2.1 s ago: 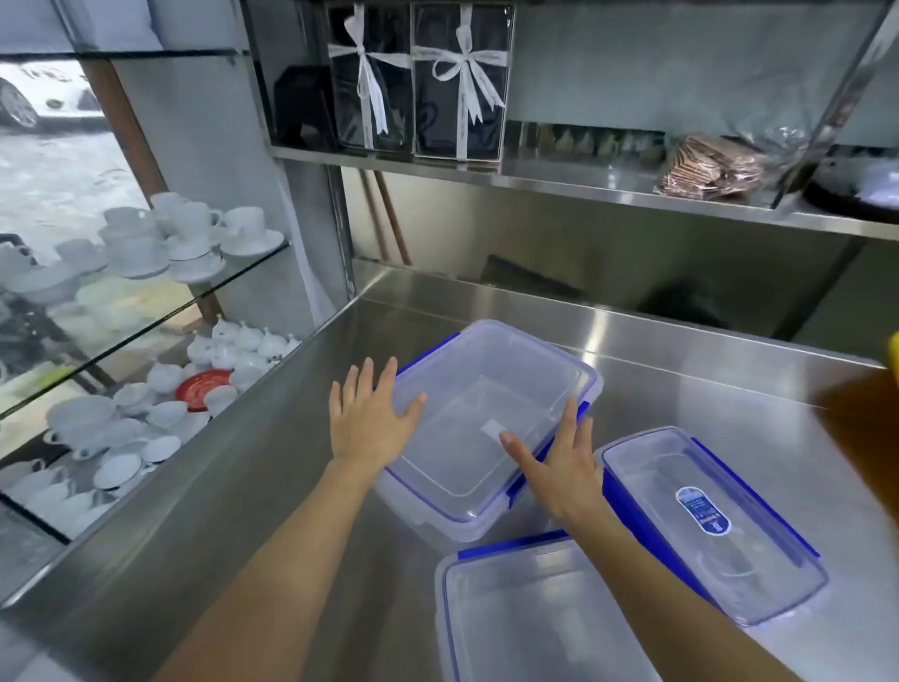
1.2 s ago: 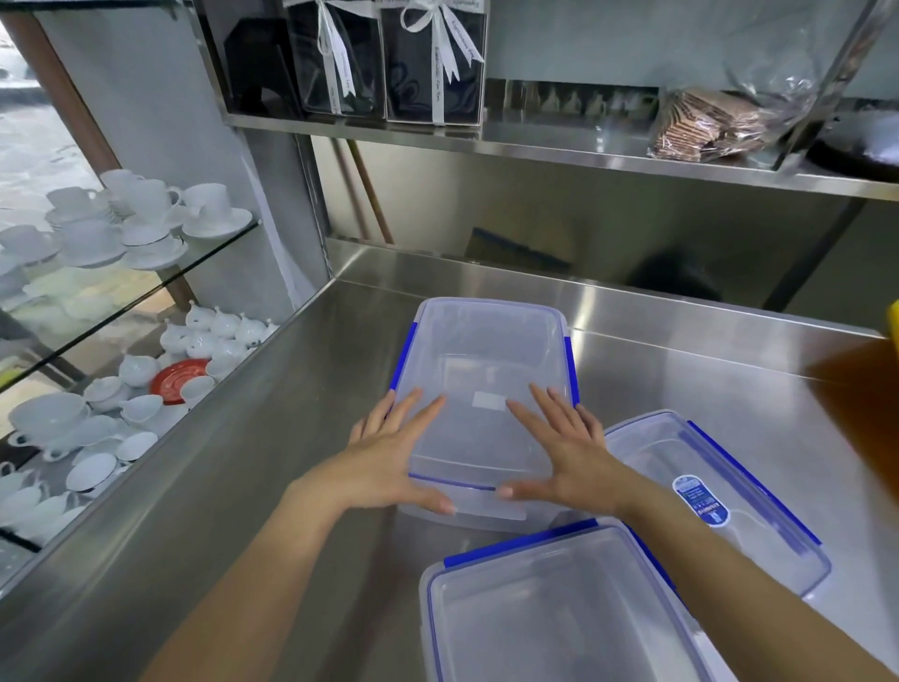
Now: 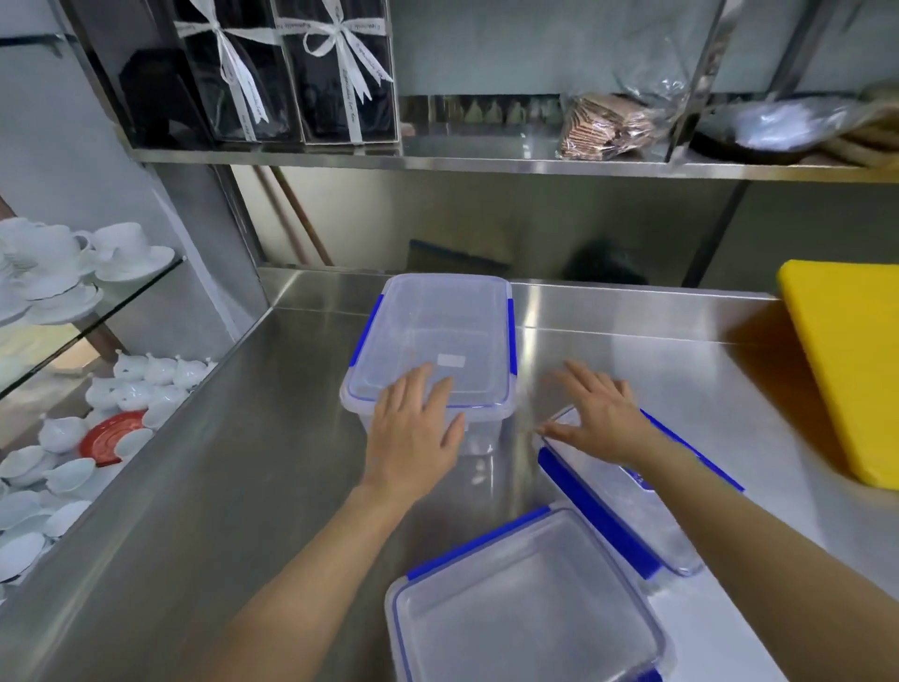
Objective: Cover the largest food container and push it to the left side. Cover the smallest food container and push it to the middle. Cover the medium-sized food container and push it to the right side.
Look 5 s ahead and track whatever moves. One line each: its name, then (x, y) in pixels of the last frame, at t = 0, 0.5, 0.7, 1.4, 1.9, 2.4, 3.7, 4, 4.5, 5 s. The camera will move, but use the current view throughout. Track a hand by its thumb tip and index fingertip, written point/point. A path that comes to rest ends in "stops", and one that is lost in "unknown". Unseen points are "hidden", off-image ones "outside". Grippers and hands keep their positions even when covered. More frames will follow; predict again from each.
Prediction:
small clear food container with blue label: (641, 489) (641, 478) (633, 454) (609, 404) (592, 345) stops
medium clear food container with blue clips: (523, 616) (523, 616) (523, 616) (523, 616) (523, 616) (523, 616) (577, 596) (578, 599) (652, 532) (707, 479)
left hand: (458, 413)/(446, 385) (618, 492)/(582, 462) (628, 514)/(579, 437) (604, 483)/(595, 465) (591, 431)/(574, 359) (607, 431)/(579, 376) (595, 575)/(490, 499) outside/(532, 526) (639, 628)/(617, 502) (734, 565)/(691, 483)
right hand: (533, 424)/(546, 364) (625, 475)/(643, 422) (621, 453)/(663, 418) (638, 475)/(628, 415) (618, 400)/(611, 358) (609, 394)/(634, 351) (590, 549)/(640, 464) outside/(634, 539) (734, 650)/(721, 498) (769, 570)/(779, 496)

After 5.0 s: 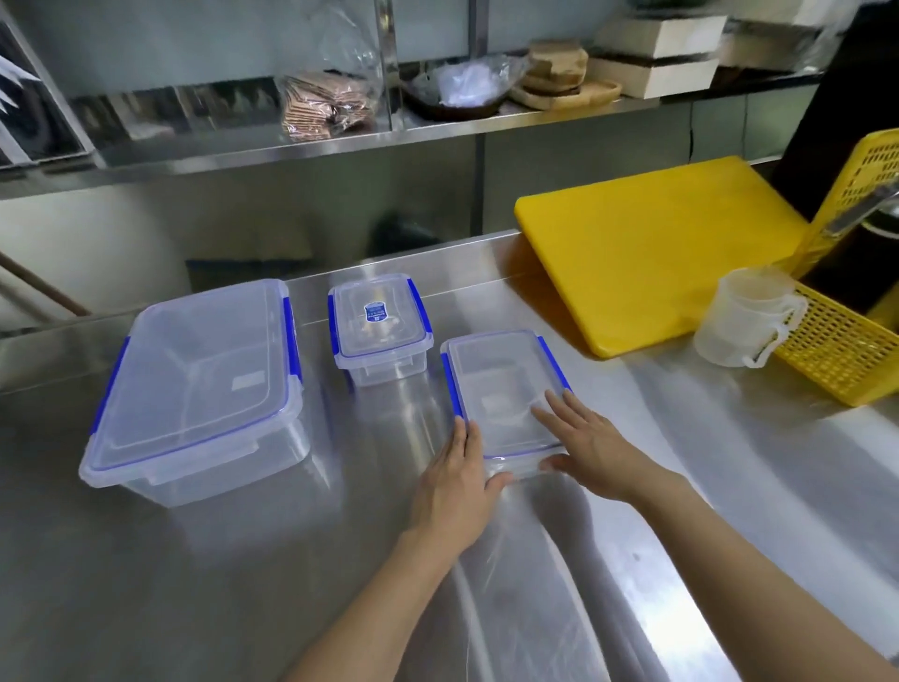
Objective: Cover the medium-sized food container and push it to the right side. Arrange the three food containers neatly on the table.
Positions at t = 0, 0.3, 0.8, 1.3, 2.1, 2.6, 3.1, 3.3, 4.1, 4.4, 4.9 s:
large clear food container with blue clips: (201, 387) (201, 387) (201, 387) (201, 387) (205, 386) (150, 405) (113, 417) (100, 417) (70, 439) stops
small clear food container with blue label: (379, 325) (379, 325) (379, 325) (379, 325) (379, 325) (379, 325) (379, 325) (379, 325) (361, 325) (310, 335) (307, 336)
medium clear food container with blue clips: (506, 398) (507, 358) (483, 300) (487, 294) (478, 299) stops
left hand: (509, 464)/(470, 412) (505, 407)/(480, 374) (477, 337)/(459, 310) (475, 319)/(460, 302) (100, 434)/(62, 438) (11, 468)/outside outside outside (338, 348)/(321, 338) (282, 360)/(262, 351) (301, 341)/(250, 328)
right hand: (537, 455)/(533, 393) (541, 402)/(536, 357) (512, 330)/(506, 299) (502, 322)/(501, 290) (208, 384)/(261, 355) (133, 421)/(182, 377) (73, 437)/(147, 388) (189, 365)/(225, 336) (364, 343)/(403, 330) (312, 354)/(353, 341) (386, 309)/(413, 300)

